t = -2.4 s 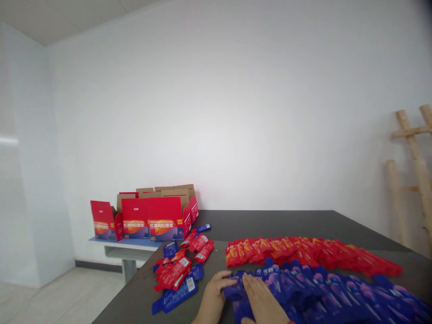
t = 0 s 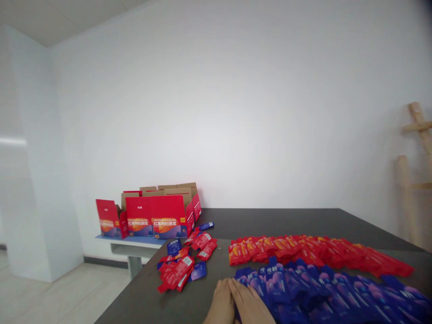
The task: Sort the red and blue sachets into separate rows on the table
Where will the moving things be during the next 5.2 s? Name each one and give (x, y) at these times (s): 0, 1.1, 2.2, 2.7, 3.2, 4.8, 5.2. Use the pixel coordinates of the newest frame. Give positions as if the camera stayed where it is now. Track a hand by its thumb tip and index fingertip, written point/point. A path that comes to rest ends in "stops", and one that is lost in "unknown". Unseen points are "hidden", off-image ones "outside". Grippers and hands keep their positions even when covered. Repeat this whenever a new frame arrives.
blue sachet: (198, 271) (224, 293) (232, 285) (232, 285) (232, 285) (232, 285) hidden
red sachet: (183, 281) (183, 281) (198, 283) (222, 310) (214, 320) (229, 246) (228, 253)
red sachet: (207, 249) (207, 249) (207, 249) (207, 249) (207, 249) (210, 246) (216, 254)
left hand: (233, 290)/(240, 289) (224, 309)/(225, 282) (194, 291)/(200, 275) (218, 296)/(225, 296) (218, 286)/(216, 270) (214, 266)/(210, 251) (210, 265)/(214, 262)
right hand: (238, 317)/(227, 286) (236, 323)/(229, 292) outside/(230, 294) outside/(225, 294) outside/(214, 311) (225, 259)/(227, 259) (222, 301)/(216, 290)

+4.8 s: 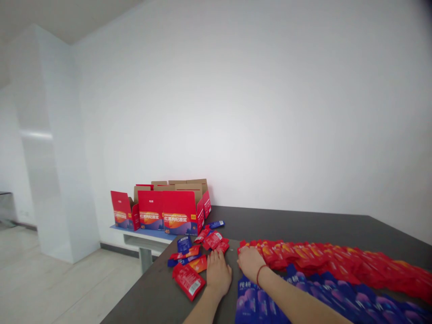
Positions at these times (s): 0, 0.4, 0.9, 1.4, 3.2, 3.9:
red sachet: (221, 247) (229, 256) (224, 267) (231, 256) (239, 245) hidden
left hand: (226, 267)/(221, 251) (222, 267)/(226, 264) (218, 268)/(216, 258) (232, 270)/(230, 253) (182, 217)/(194, 223) unknown
right hand: (238, 262)/(240, 262) (236, 309)/(229, 296) (241, 301)/(231, 285) (242, 303)/(231, 287) (225, 269)/(214, 252) (235, 288)/(228, 278)

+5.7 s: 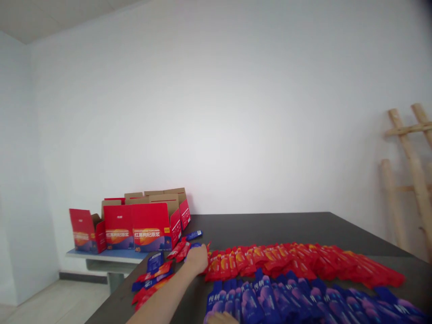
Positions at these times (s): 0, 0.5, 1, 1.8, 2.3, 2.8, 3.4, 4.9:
red sachet: (207, 252) (202, 262) (202, 262) (204, 256) (206, 259) (202, 262) stops
red sachet: (143, 303) (157, 315) (186, 302) (209, 282) (207, 269) (213, 269) stops
red and orange sachet: (155, 286) (155, 286) (155, 286) (155, 286) (155, 286) (155, 286) (171, 287) (209, 292)
left hand: (206, 258)/(206, 253) (149, 320)/(167, 298) (188, 293)/(192, 299) (207, 266)/(210, 254) (203, 264)/(209, 257) (165, 310)/(171, 297) (183, 292)/(195, 274) (205, 281)/(207, 284)

